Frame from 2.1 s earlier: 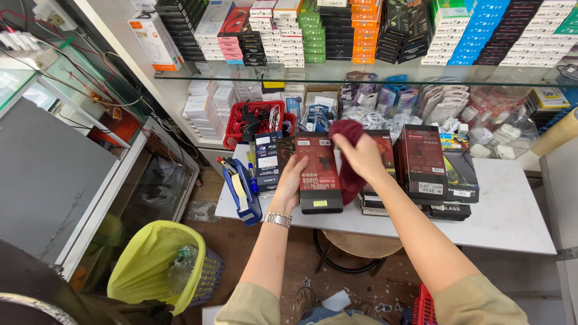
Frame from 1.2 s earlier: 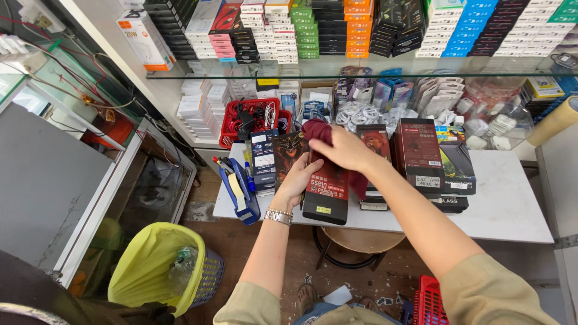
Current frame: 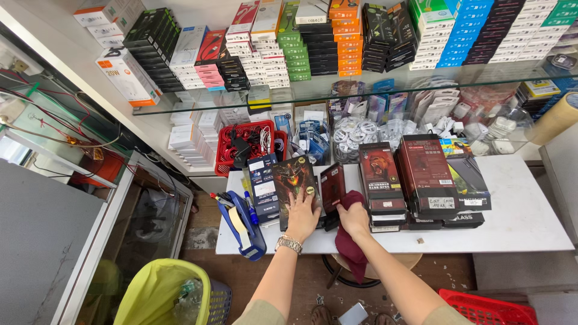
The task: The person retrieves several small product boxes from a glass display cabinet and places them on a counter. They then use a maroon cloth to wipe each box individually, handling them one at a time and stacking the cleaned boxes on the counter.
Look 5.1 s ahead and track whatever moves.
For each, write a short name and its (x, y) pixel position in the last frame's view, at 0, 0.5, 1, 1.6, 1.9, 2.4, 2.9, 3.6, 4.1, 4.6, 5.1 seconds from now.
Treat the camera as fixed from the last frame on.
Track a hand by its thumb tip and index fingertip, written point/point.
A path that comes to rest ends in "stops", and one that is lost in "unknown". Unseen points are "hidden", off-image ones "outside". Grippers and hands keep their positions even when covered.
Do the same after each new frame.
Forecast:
maroon cloth: (350, 242) (356, 249) (421, 233) (431, 225) (409, 222) (396, 211) (369, 171) (362, 183) (397, 187) (403, 221) (339, 185)
red and black box with yellow sticker: (332, 190) (335, 203) (348, 240) stops
red and black box with pink sticker: (381, 177) (381, 177) (384, 177) (385, 179) (361, 179) (352, 179) (333, 178) (324, 177) (342, 183) (354, 186) (342, 168)
left hand: (319, 210)/(312, 193) (326, 215)/(308, 184) (368, 186)/(363, 194) (359, 183)/(362, 183) (338, 180)/(344, 181) (339, 182)/(345, 180) (342, 183)/(347, 180) (346, 185)/(346, 182) (343, 188)/(348, 186) (352, 205)/(353, 197) (345, 205)/(341, 193)
right hand: (337, 204)/(349, 212) (335, 227)/(343, 222) (414, 203)/(411, 198) (429, 185)/(424, 179) (390, 204)/(392, 176) (388, 180)/(385, 168) (370, 185)/(381, 166) (357, 189)/(365, 169) (399, 152)/(396, 147) (383, 158)/(392, 161) (341, 193)/(345, 182)

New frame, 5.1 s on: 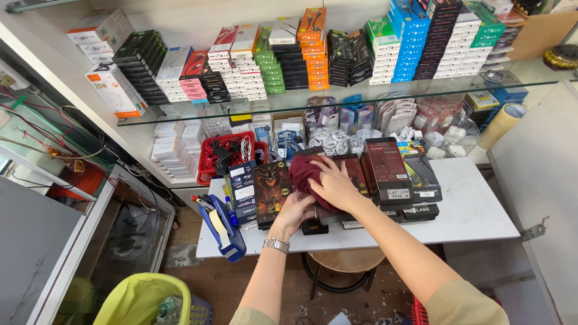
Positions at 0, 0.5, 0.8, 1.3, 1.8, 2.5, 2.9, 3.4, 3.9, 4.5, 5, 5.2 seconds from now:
maroon cloth: (309, 176) (309, 223) (346, 207) (329, 230) (352, 234) (391, 185) (342, 180) (338, 190) (354, 166) (339, 189) (332, 204) (365, 214)
red and black box with pink sticker: (309, 159) (312, 173) (311, 172) (309, 187) (309, 200) (313, 226) stops
red and black box with white label: (353, 172) (353, 172) (353, 172) (353, 172) (353, 172) (352, 162) (332, 150) (312, 159) (325, 165) (318, 194) (300, 176) (316, 186)
left hand: (314, 195)/(312, 186) (307, 188)/(307, 177) (304, 187)/(301, 176) (300, 189)/(290, 178) (309, 186)/(308, 183) (341, 181)/(339, 185) (325, 178)/(328, 180) (303, 171)/(304, 166) (314, 176)/(315, 165) (311, 183)/(319, 186) (283, 177)/(291, 175) (298, 174)/(292, 169)
right hand: (310, 183)/(314, 174) (336, 162)/(326, 174) (330, 178)/(338, 190) (325, 206)/(324, 203) (332, 214)/(341, 213) (397, 163)/(395, 162) (341, 183)/(351, 183) (333, 169)/(331, 163) (345, 141)/(340, 144) (334, 151)/(335, 162) (338, 177)/(341, 178) (364, 177)/(366, 185)

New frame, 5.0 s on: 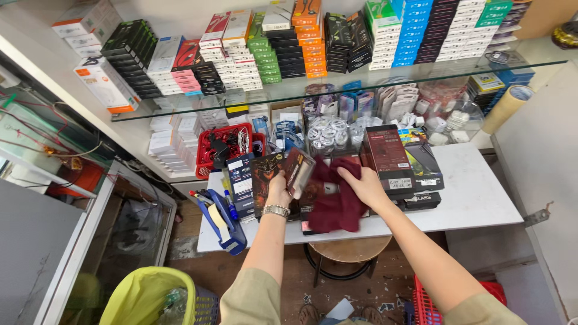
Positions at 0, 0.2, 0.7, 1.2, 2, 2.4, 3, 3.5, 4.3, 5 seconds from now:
maroon cloth: (334, 197) (368, 206) (399, 180) (405, 181) (341, 182) (363, 167) (352, 173) (335, 196) (352, 210) (373, 175)
red and black box with white label: (299, 173) (316, 184) (316, 172) (310, 183) (310, 183) (310, 183) (310, 183) (310, 183) (310, 183) hidden
red and black box with lion picture: hidden (350, 174) (350, 174) (358, 171) (325, 158) (318, 169) (337, 197) (317, 161) (328, 176) (311, 181)
left hand: (284, 169)/(292, 167) (298, 166)/(293, 160) (321, 178)/(309, 160) (352, 179)/(341, 183) (317, 167)/(322, 166) (302, 169)/(310, 167) (324, 183)/(329, 177) (305, 159)/(305, 152) (310, 193)/(306, 190) (326, 180)/(322, 176)
right hand: (340, 169)/(343, 170) (366, 168)/(368, 176) (409, 144)/(406, 154) (415, 148)/(411, 157) (342, 186)/(341, 172) (366, 139)/(365, 134) (341, 162)/(344, 150) (343, 159)/(334, 163) (342, 184)/(341, 187) (367, 151)/(375, 142)

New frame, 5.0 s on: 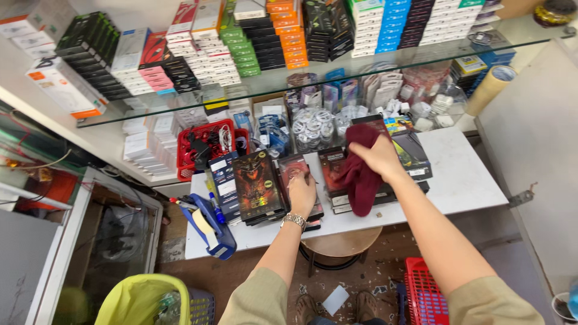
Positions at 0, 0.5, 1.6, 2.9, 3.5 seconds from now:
maroon cloth: (360, 172) (378, 170) (345, 162) (320, 180) (319, 171)
red and black box with lion picture: (297, 182) (304, 199) stops
red and black box with lion picture: (333, 170) (336, 171) (319, 146) (292, 160) (294, 155)
left hand: (312, 178)/(308, 174) (334, 170)/(337, 177) (318, 153)/(322, 156) (279, 158)/(285, 154) (287, 158)/(294, 153)
right hand: (352, 147)/(359, 136) (374, 147)/(381, 137) (340, 173)/(346, 156) (331, 189)/(331, 180) (316, 197)/(316, 185)

